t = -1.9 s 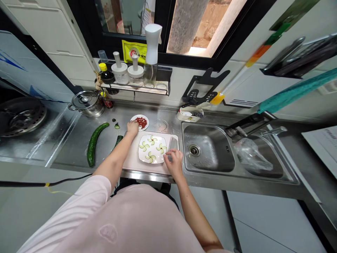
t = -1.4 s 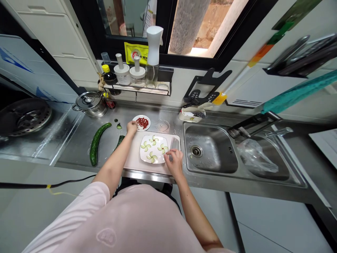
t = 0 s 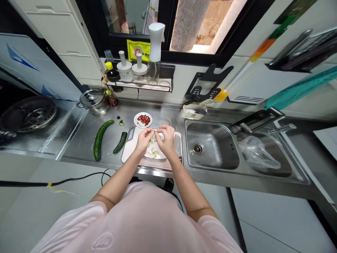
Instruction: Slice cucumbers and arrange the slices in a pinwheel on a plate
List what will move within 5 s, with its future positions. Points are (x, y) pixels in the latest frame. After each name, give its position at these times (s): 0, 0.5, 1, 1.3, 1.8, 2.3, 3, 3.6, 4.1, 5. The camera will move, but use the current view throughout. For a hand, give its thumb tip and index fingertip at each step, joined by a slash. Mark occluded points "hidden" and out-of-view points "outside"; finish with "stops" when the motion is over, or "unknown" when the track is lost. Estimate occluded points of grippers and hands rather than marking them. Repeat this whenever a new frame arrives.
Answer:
small red chili piece: (155, 131) (157, 137) (156, 150) (154, 152) hidden hidden hidden hidden hidden (153, 153)
left hand: (155, 131)/(154, 131) (151, 136)/(150, 134) (148, 147)/(149, 144) (148, 152)/(151, 151) (149, 155)/(153, 153) stops
right hand: (157, 133)/(156, 134) (158, 137)/(158, 139) (157, 149)/(157, 151) (156, 152)/(156, 153) (156, 152)/(156, 154) (155, 152)/(156, 154) (156, 151)/(158, 152) (155, 152)/(157, 152) (156, 152)/(157, 152) (159, 150)/(160, 151)

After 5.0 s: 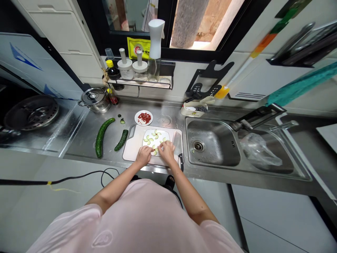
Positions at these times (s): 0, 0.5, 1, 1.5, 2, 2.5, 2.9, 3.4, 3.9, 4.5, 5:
small red chili piece: hidden hidden hidden hidden hidden hidden hidden (145, 118) (151, 123) (155, 127) (154, 127)
left hand: (149, 153)/(154, 151) (144, 140)/(146, 137) (137, 126)/(138, 124) (140, 121)/(140, 120) (141, 120)/(141, 120) (142, 118)/(141, 118) (142, 118)/(142, 119) (145, 118)/(145, 118) (151, 123)/(151, 123) (154, 129)/(154, 128) (151, 128)/(151, 126)
right hand: (159, 147)/(160, 148) (162, 147)/(163, 148) (166, 150)/(166, 152) (167, 149)/(168, 152) (165, 151)/(166, 153) (168, 151)/(168, 153) (168, 151)/(168, 153) (166, 146)/(167, 148) (163, 127)/(161, 128) (157, 128)/(156, 127) (156, 129)/(155, 129)

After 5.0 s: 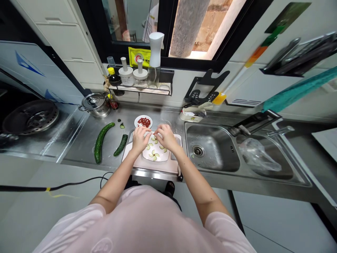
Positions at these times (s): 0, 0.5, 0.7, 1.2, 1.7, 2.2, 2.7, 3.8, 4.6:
small red chili piece: (154, 132) (150, 142) (149, 145) (149, 145) (148, 145) (149, 145) hidden (148, 145) (148, 145)
left hand: (151, 134)/(151, 132) (141, 140)/(140, 136) (143, 143)/(141, 138) (146, 144)/(143, 137) (146, 144)/(144, 137) (147, 144)/(144, 137) (147, 144)/(145, 137) (143, 144)/(141, 139) (144, 153)/(144, 149)
right hand: (156, 135)/(155, 134) (152, 142)/(151, 143) (151, 144)/(150, 145) (150, 144)/(149, 145) (150, 144)/(149, 145) (150, 144)/(150, 144) (150, 144)/(150, 144) (163, 149)/(161, 149) (167, 158)/(168, 153)

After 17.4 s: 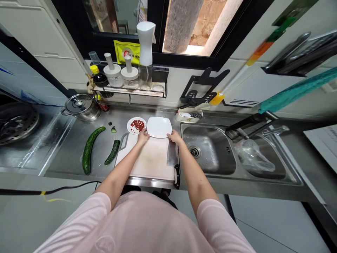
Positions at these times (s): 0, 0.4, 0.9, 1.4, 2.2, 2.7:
left hand: (149, 135)/(148, 129) (148, 135)/(148, 129) (148, 135)/(147, 130) (141, 138)/(139, 135) (119, 149)/(113, 144) (118, 149)/(114, 145)
right hand: (166, 135)/(168, 132) (166, 135)/(169, 132) (169, 134)/(171, 131) (187, 149)/(189, 147) (174, 167)/(178, 161) (174, 166)/(178, 160)

